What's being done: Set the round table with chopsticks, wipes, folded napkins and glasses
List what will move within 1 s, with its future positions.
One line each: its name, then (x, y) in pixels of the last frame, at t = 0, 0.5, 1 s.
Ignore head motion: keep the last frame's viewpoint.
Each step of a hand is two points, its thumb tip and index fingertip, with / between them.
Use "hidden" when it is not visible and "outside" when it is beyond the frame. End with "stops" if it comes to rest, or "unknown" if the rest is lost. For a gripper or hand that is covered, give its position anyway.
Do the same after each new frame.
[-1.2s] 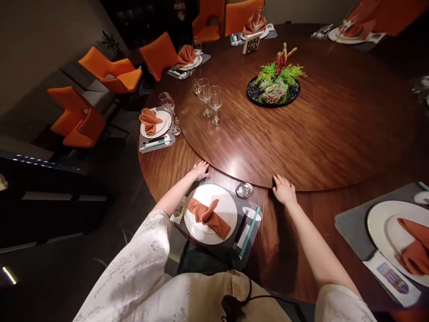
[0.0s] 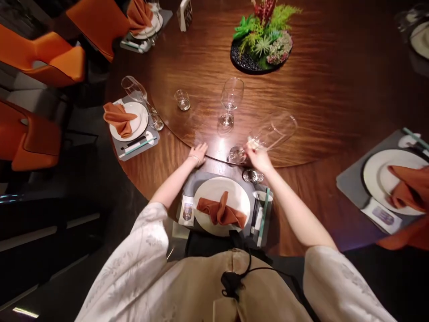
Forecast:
clear wine glass: (266, 139) (230, 159) (231, 169)
left hand: (204, 159)/(208, 147) (205, 159)/(210, 148) (198, 137)/(192, 130)
right hand: (241, 146)/(241, 153) (224, 164)/(223, 166) (249, 169)/(247, 170)

